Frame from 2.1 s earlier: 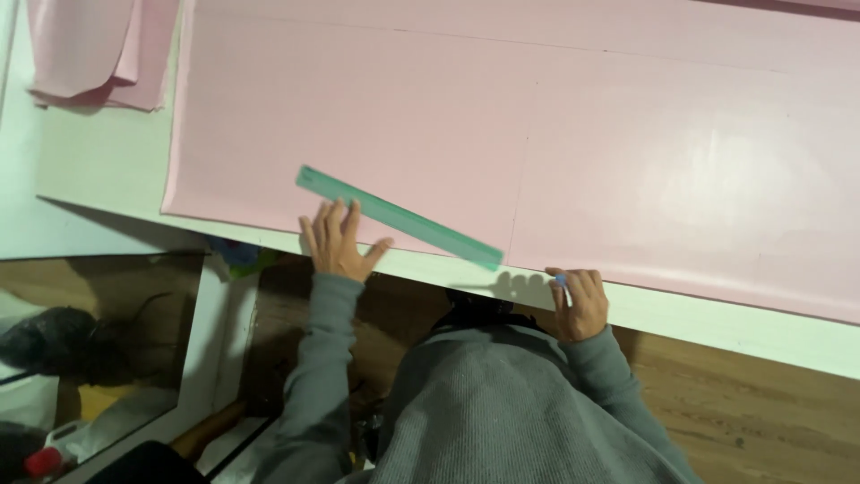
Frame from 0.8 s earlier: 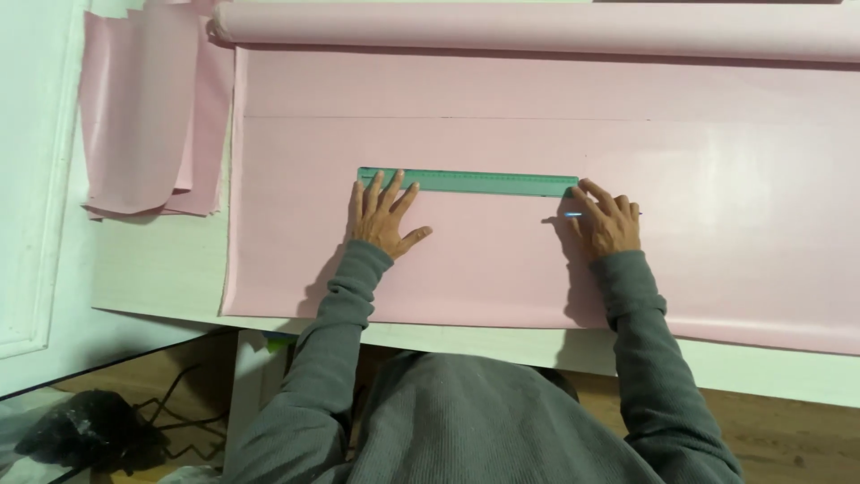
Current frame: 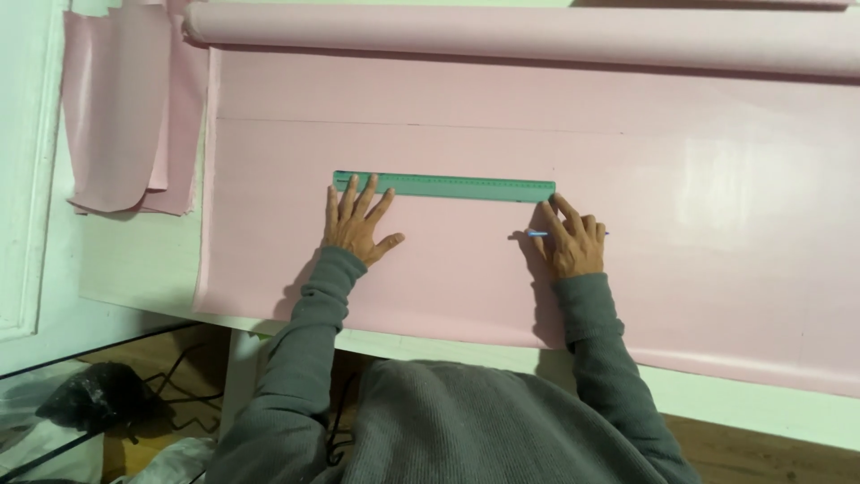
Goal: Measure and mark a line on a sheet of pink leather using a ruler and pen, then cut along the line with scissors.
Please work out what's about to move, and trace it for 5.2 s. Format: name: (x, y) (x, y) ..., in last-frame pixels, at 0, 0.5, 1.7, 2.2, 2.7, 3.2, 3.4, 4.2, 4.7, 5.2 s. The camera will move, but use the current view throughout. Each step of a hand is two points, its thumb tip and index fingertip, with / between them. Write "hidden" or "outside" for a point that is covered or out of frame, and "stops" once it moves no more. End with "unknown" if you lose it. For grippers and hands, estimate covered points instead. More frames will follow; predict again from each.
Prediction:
green straight ruler: (445, 187) (440, 185) (433, 183) (433, 182) (419, 184) stops
blue ballpoint pen: (556, 234) (554, 231) (362, 161) (364, 160) (374, 132) (369, 132) (374, 134) (351, 158) (351, 157) (371, 151)
left hand: (404, 239)/(391, 191) (401, 237)/(386, 188) (382, 241)/(369, 230) (384, 239)/(379, 211) (375, 242)/(370, 201) (376, 243)/(367, 197) (375, 243)/(367, 197) (377, 242)/(369, 204) (378, 242)/(370, 204) (374, 249)/(367, 205)
right hand: (537, 236)/(549, 207) (534, 231)/(544, 201) (344, 167)/(353, 160) (346, 166)/(356, 159) (356, 127)/(366, 130) (351, 128)/(361, 131) (355, 130)/(366, 134) (335, 164)/(346, 160) (334, 163)/(345, 158) (353, 150)/(365, 150)

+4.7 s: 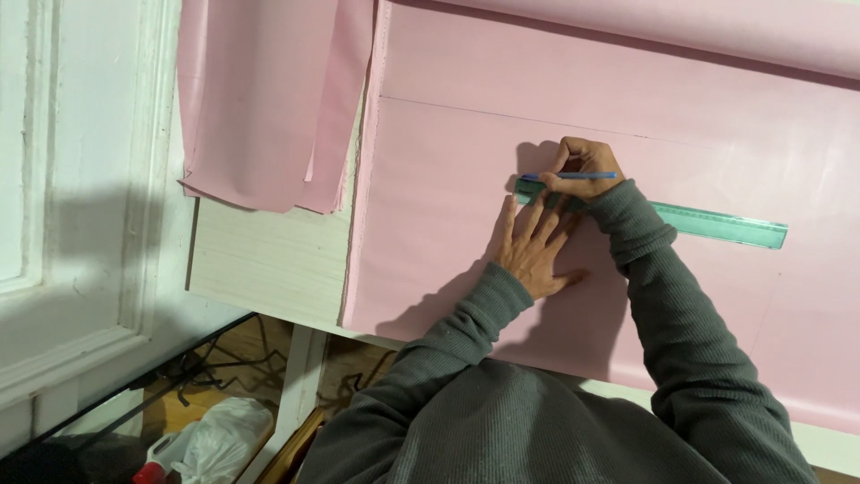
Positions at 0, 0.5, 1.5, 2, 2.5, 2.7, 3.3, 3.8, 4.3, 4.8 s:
green straight ruler: (652, 215) (650, 218) (623, 371) (629, 373) (626, 371) (627, 375) (625, 369) (620, 368) (621, 368) (613, 367)
blue ballpoint pen: (570, 176) (605, 174) (760, 442) (757, 440) (755, 439) (766, 458) (551, 341) (545, 348) (545, 348) (573, 326)
left hand: (585, 278)/(563, 226) (577, 286)/(566, 230) (559, 401)/(567, 375) (559, 401)/(567, 375) (558, 399)/(565, 376) (558, 400)/(566, 375) (537, 401)/(531, 368) (525, 399)/(527, 368) (534, 395)/(529, 369) (528, 394)/(539, 363)
right hand: (544, 179)/(560, 175) (578, 169)/(595, 171) (736, 413)/(746, 404) (732, 411)/(749, 402) (733, 411)/(749, 402) (761, 416)/(767, 402) (523, 342)/(533, 337) (515, 342)/(532, 341) (513, 342)/(532, 341) (542, 315)/(556, 322)

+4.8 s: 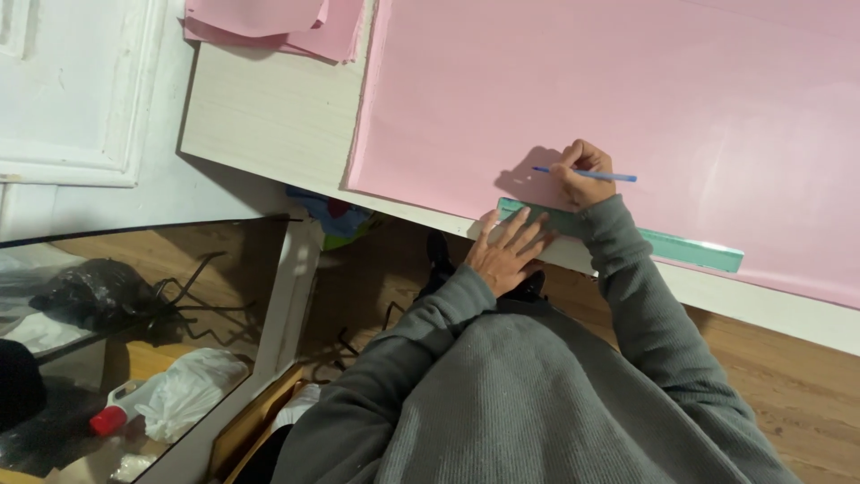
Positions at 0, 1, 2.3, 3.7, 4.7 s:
green straight ruler: (619, 237) (615, 233) (619, 232) (458, 150) (513, 97)
blue ballpoint pen: (586, 173) (590, 172) (548, 195) (667, 237) (656, 245)
left hand: (531, 274)/(543, 242) (526, 270)/(541, 237) (522, 271)/(523, 252) (468, 151)/(458, 65) (495, 143)/(522, 40)
right hand: (555, 165)/(569, 171) (560, 161)/(572, 168) (517, 196)/(532, 192) (640, 214)/(653, 217) (632, 223)/(642, 226)

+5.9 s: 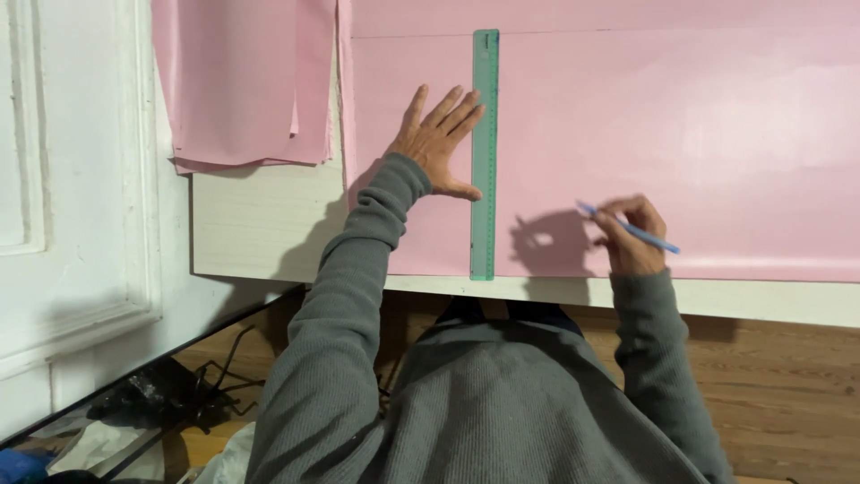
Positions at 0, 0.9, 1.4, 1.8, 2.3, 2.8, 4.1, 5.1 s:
green straight ruler: (485, 155) (485, 153) (481, 158) (399, 169) (402, 175) (402, 175) hidden hidden
blue ballpoint pen: (629, 229) (523, 82) (546, 319) (584, 333) (669, 343) outside outside outside
left hand: (478, 202)/(479, 106) (479, 200)/(479, 103) (473, 208)/(474, 113) (381, 214)/(364, 144) (597, 339)/(613, 289) (738, 341)/(738, 300) outside outside
right hand: (602, 214)/(610, 212) (517, 60)/(525, 68) (533, 311)/(536, 307) (572, 318)/(580, 309) (659, 340)/(647, 319) outside outside outside

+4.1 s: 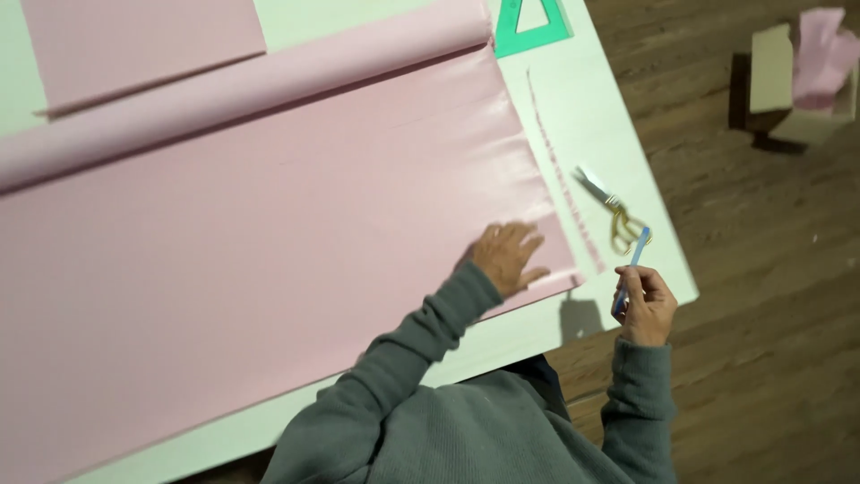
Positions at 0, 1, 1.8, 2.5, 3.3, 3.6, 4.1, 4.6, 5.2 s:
blue ballpoint pen: (632, 270) (572, 156) (572, 156) (572, 156) (572, 156) (572, 156) (572, 156) (572, 156) (524, 117)
gold-handled scissors: (613, 207) (613, 207) (613, 207) (613, 207) (593, 214) (590, 198) (555, 43) (544, 52) (535, 66)
thin pink leather scrap strip: (562, 181) (709, 145) (640, 113) (531, 109) hidden hidden hidden hidden hidden
left hand: (544, 273)/(537, 237) (655, 268)/(622, 253) (654, 261)/(638, 263) (744, 157)/(731, 159) (603, 208)/(589, 220) (588, 186)/(562, 192) (559, 9)/(546, 46) (535, 68)/(528, 83) (519, 118)/(500, 126)
right hand: (629, 269)/(619, 273) (732, 154)/(708, 165) (640, 115)/(634, 117) (561, 112)/(551, 119) (632, 95)/(626, 111) (658, 127)/(637, 132) (596, 25)/(555, 31) (578, 48)/(579, 49) (549, 55)/(566, 70)

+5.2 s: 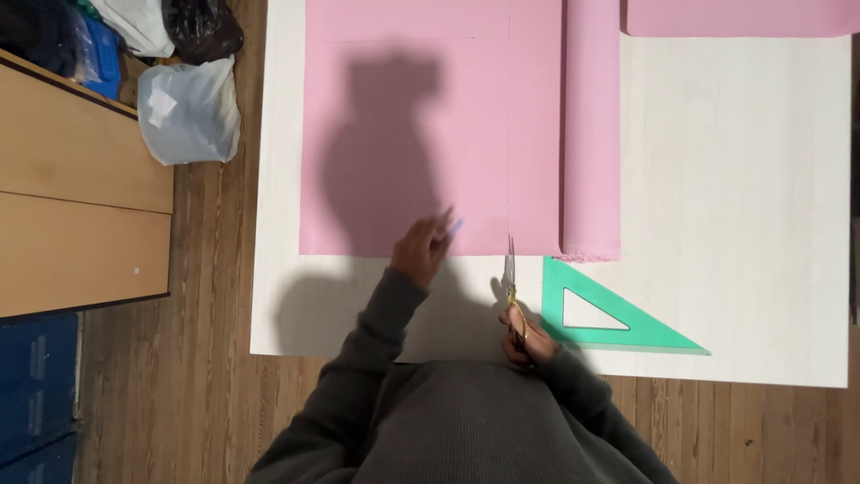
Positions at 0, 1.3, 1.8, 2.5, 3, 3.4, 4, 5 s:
blue ballpoint pen: (445, 231) (563, 164) stops
gold-handled scissors: (512, 296) (511, 288) (509, 288) (508, 289) (507, 287) (508, 287) (508, 274) (512, 260)
left hand: (451, 236)/(448, 211) (501, 256)/(499, 258) (499, 256)/(499, 257) (499, 257)/(498, 258) (500, 256)/(498, 258) (499, 255)/(496, 257) stops
right hand: (513, 308)/(499, 328) (514, 297)/(505, 319) (510, 297)/(504, 317) (507, 299)/(501, 319) (508, 300)/(490, 309) (509, 301)/(493, 304) (511, 285)/(493, 303) (520, 262)/(501, 287)

